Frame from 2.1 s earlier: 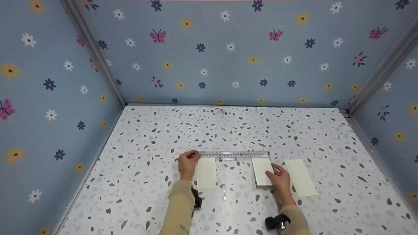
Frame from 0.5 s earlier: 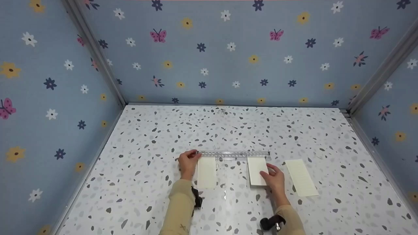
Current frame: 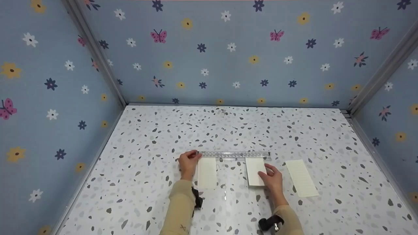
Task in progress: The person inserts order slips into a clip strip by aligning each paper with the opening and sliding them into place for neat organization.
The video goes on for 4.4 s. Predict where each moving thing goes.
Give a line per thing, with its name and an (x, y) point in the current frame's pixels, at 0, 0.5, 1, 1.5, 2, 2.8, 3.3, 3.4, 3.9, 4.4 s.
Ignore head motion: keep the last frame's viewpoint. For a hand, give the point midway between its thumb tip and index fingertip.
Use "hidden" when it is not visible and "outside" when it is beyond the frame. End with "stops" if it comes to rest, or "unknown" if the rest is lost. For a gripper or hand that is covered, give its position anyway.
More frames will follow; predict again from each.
cream paper order slip: (256, 171) (253, 171) (250, 171) (247, 172) (245, 172) (242, 171) (240, 171) (239, 171) (237, 171) (235, 172)
right hand: (257, 165) (254, 165) (251, 165) (248, 165) (246, 165) (242, 165) (241, 165) (240, 165) (238, 165) (236, 165)

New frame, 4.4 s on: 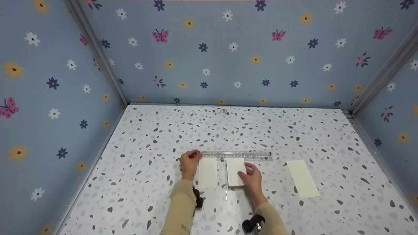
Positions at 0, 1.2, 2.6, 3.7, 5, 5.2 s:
cream paper order slip: (236, 172) (231, 171) (227, 171) stops
right hand: (237, 165) (232, 165) stops

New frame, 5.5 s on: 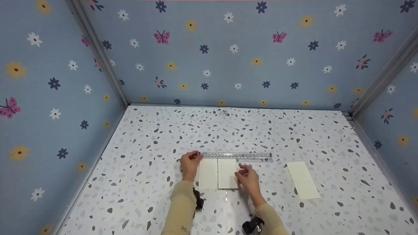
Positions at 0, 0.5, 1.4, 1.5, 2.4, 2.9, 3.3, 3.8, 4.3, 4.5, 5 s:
right hand: (233, 166) (246, 168) (282, 172) (286, 173) (300, 173) (300, 175) (300, 174) (300, 174) (301, 172) (300, 172) (299, 169)

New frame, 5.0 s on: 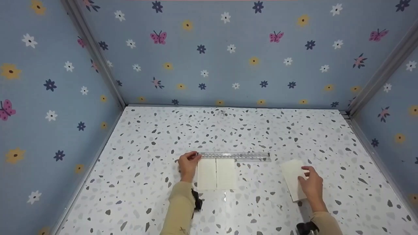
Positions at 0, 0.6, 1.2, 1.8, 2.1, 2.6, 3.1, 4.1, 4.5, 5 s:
cream paper order slip: (295, 180) (290, 179) (281, 177) (276, 175) (273, 174) (271, 173) (268, 172) (265, 172) stops
right hand: (297, 168) (294, 169) (284, 168) (278, 167) (275, 167) (273, 165) (270, 164) (267, 163) stops

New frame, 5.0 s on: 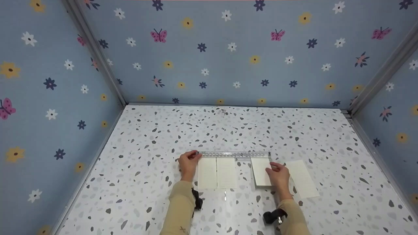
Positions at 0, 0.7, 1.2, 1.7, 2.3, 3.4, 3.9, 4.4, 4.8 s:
cream paper order slip: (262, 172) (259, 171) (257, 171) (255, 171) (252, 171) (248, 172) stops
right hand: (264, 163) (261, 163) (260, 162) (257, 163) (254, 162) (251, 163) stops

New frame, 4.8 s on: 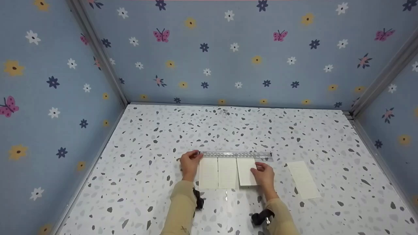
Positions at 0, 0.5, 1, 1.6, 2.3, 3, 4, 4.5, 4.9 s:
right hand: (249, 163) (249, 163) (253, 163) (269, 165) (288, 167) (298, 169) (299, 173) stops

